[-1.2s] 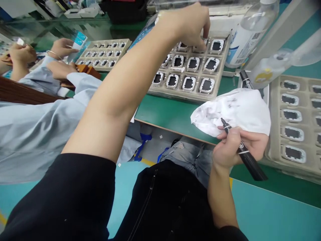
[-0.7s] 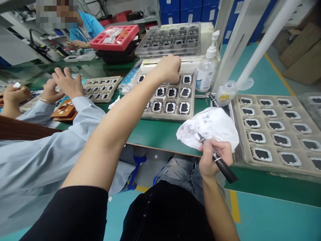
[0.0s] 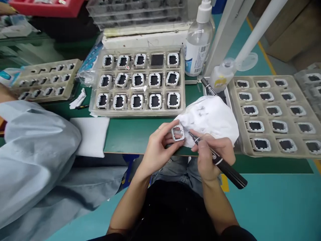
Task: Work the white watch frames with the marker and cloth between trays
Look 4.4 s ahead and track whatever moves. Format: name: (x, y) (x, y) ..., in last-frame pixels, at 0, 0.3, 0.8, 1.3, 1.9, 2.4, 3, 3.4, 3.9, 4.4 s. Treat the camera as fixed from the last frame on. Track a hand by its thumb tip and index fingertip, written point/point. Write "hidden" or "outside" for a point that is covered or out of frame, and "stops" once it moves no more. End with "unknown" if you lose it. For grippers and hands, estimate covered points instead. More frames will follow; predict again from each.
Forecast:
black marker pen: (219, 161) (213, 159) (213, 159) (213, 158) (212, 162) (210, 165) (209, 165) (209, 165) (214, 162) (212, 159)
white watch frame: (178, 133) (180, 135) (181, 136) stops
left hand: (187, 143)/(182, 122) (183, 142)/(183, 127) (186, 143)/(182, 131) (186, 144)/(183, 131) (185, 144)/(183, 132) (187, 145)/(182, 133) (186, 144)/(184, 132) (187, 145)/(184, 132) (193, 151)/(182, 131) (192, 150)/(183, 132)
right hand: (197, 141)/(202, 143) (189, 140)/(192, 143) (189, 140)/(192, 143) (190, 139)/(193, 143) (189, 140)/(189, 146) (189, 141)/(188, 146) (189, 142)/(188, 149) (188, 141)/(188, 148) (191, 141)/(194, 149) (190, 138)/(193, 145)

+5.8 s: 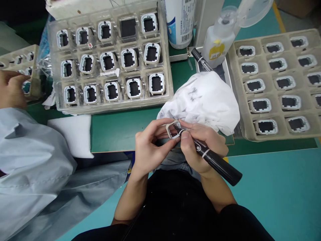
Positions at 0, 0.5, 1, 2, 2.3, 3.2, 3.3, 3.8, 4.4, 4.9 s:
black marker pen: (210, 156) (212, 157) (214, 157) (212, 161) (207, 155) (223, 157) (223, 157) (216, 150) (216, 150) (218, 147)
white watch frame: (174, 129) (173, 129) (173, 129) (172, 127) (172, 127) (144, 98) (123, 61) outside hidden hidden
white watch frame: (149, 24) (149, 24) (149, 24) (149, 24) (149, 24) (149, 24) (149, 24) (149, 24) (150, 8) (155, 18)
left hand: (184, 140)/(173, 122) (187, 145)/(173, 121) (186, 146)/(173, 120) (179, 140)/(175, 113) (183, 142)/(173, 115) (153, 109)/(141, 83) (135, 74)/(119, 39) (131, 13)/outside (156, 30)/(160, 25) (149, 31)/(154, 18)
right hand: (181, 131)/(182, 140) (185, 132)/(187, 144) (186, 134)/(189, 143) (182, 138)/(186, 150) (180, 134)/(182, 140) (202, 136)/(209, 139) (203, 135)/(208, 139) (198, 130)/(201, 132) (200, 128)/(201, 132) (202, 124)/(206, 128)

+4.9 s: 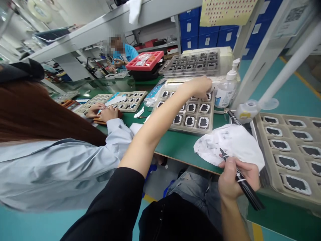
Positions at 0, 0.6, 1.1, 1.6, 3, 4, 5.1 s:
black marker pen: (241, 179) (240, 179) (242, 182) (236, 179) (232, 176) (223, 178) (224, 177)
white watch frame: (207, 96) (207, 95) (200, 142) (206, 153) stops
left hand: (201, 99)/(205, 94) (202, 97)/(207, 91) (205, 154)/(203, 136) (209, 162)/(211, 146) (205, 158)/(209, 148) stops
right hand: (228, 156)/(231, 162) (226, 156)/(231, 161) (230, 160)/(234, 166) (218, 159)/(222, 162) (212, 155)/(215, 158) (210, 155)/(208, 159) (211, 156)/(210, 159)

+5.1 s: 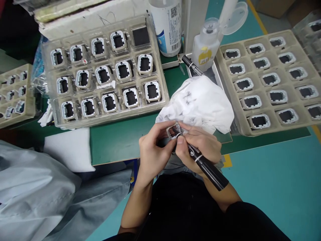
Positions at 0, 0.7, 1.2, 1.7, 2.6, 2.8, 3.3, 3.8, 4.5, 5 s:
black marker pen: (201, 161) (205, 158) (204, 158) (207, 157) (212, 158) (214, 161) (214, 160) (210, 157) (213, 162) (214, 163)
left hand: (175, 137)/(175, 124) (177, 137)/(175, 124) (176, 137)/(175, 124) (186, 140)/(175, 124) (183, 142)/(174, 123) (186, 144)/(174, 124) (186, 146)/(176, 121) (186, 145)/(176, 122) (183, 142)/(175, 117) (184, 142)/(176, 117)
right hand: (179, 136)/(178, 144) (181, 134)/(181, 142) (181, 133)/(180, 142) (181, 134)/(183, 143) (186, 138)/(188, 146) (185, 141)/(184, 150) (184, 141)/(186, 149) (181, 137)/(185, 140) (184, 142)/(187, 151) (185, 143)/(185, 148)

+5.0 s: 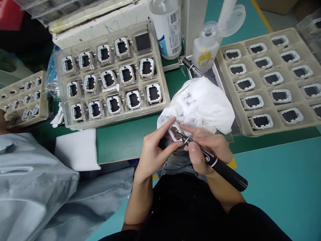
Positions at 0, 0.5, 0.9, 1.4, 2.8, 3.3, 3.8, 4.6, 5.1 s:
black marker pen: (214, 162) (218, 158) (221, 154) (217, 150) (204, 142) (205, 139) (210, 134) (208, 140) (198, 144)
white watch frame: (176, 133) (157, 121) (144, 40) outside stops
clear plastic tray of watch frames: (109, 79) (109, 79) (109, 79) (109, 79) outside outside outside stops
left hand: (185, 142)/(177, 118) (164, 127)/(158, 108) (156, 36)/(139, 24) (110, 117)/(117, 115) outside unknown

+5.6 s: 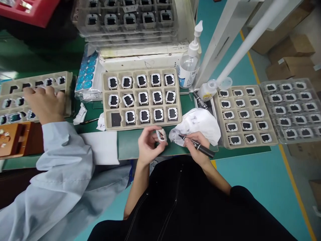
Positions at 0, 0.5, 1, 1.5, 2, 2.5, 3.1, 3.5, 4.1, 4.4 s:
black marker pen: (197, 145) (197, 147) (189, 149) (189, 148) (189, 147) (188, 147) (186, 149) stops
white watch frame: (160, 136) (167, 137) (168, 136) stops
left hand: (168, 142)/(158, 130) (177, 144)/(168, 132) (178, 141)/(168, 133) (175, 140)/(169, 133) stops
right hand: (184, 139)/(186, 139) (184, 140)/(188, 137) (174, 140)/(176, 142) (173, 138)/(174, 141) stops

